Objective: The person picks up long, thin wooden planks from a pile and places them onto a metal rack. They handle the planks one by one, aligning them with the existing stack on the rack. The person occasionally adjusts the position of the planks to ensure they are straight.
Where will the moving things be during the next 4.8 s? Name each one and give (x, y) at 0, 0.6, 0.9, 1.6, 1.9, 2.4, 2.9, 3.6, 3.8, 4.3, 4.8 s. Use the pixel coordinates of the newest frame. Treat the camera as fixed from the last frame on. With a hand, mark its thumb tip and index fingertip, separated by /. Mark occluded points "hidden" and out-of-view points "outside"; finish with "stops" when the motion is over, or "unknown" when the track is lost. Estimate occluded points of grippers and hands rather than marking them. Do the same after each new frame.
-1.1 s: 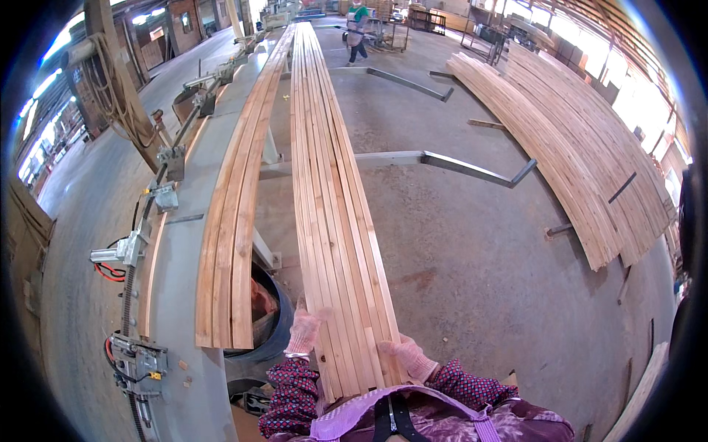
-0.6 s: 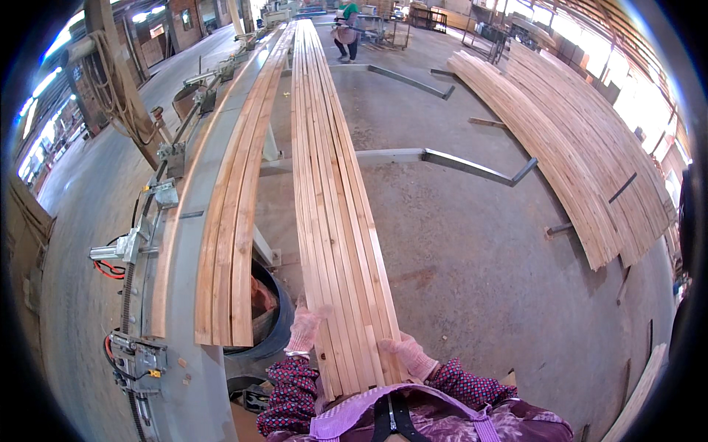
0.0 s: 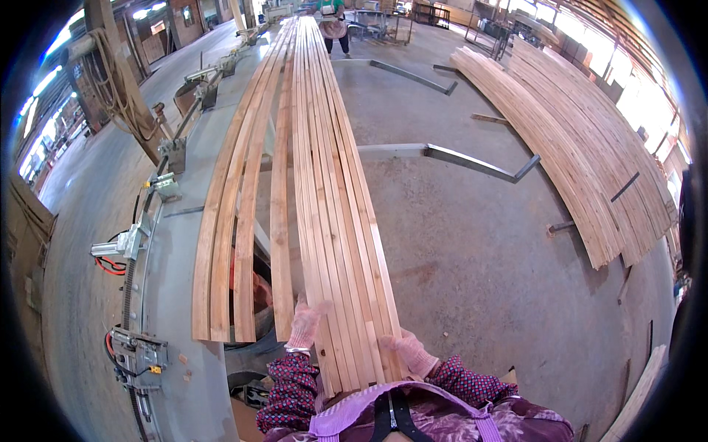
bundle of long thin wooden planks: (334, 208) (333, 209) (329, 210) (344, 204) (357, 201) (445, 182) (514, 178) (532, 173) (539, 174) (559, 183) (561, 193)
single long wooden plank: (279, 197) (261, 198) (262, 173) (262, 173) (262, 173) (262, 173) hidden hidden hidden hidden hidden
left hand: (328, 303)/(312, 290) (276, 301)/(275, 292) (301, 306)/(308, 301) (315, 298)/(332, 292) (350, 284)/(367, 276) (521, 208)/(521, 205) (593, 169)/(591, 176) (593, 189)/(593, 197) (591, 184)/(591, 193) (596, 197)/(589, 199) (586, 220)/(584, 226)
right hand: (380, 339)/(377, 332) (381, 339)/(376, 332) (377, 342)/(370, 336) (397, 335)/(387, 330) (442, 321)/(427, 318) (555, 254)/(532, 266) (597, 212)/(584, 221) (589, 225)/(581, 233) (592, 228)/(586, 235) (603, 239)/(598, 247) (607, 246)/(603, 255)

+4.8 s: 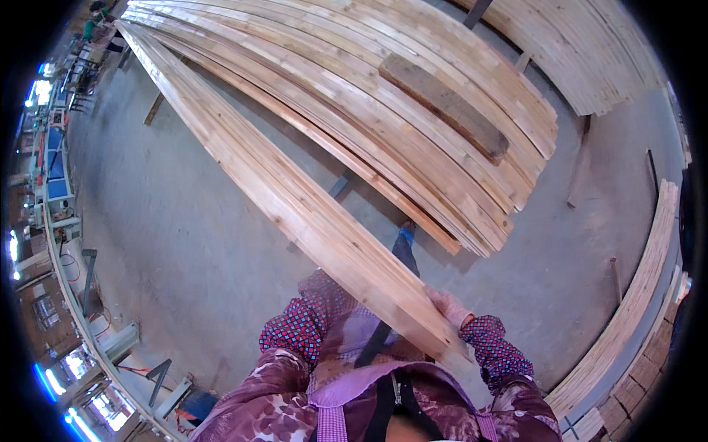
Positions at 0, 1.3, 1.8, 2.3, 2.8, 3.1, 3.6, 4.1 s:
bundle of long thin wooden planks: (265, 182) (327, 181) (330, 170) (318, 132) (231, 88) stops
left hand: (343, 227)/(354, 226) (376, 209)/(386, 212) (372, 197)/(385, 198) (366, 188)/(386, 192) (349, 209)/(350, 209) (343, 284)/(348, 281) (354, 331)/(357, 328) (294, 380)/(303, 374)
right hand: (428, 288)/(425, 295) (403, 253)/(409, 249) (407, 247)/(412, 244) (393, 243)/(398, 239) (407, 231)/(406, 232) (416, 226)/(419, 222) (390, 244)/(395, 238) (329, 304)/(331, 300)

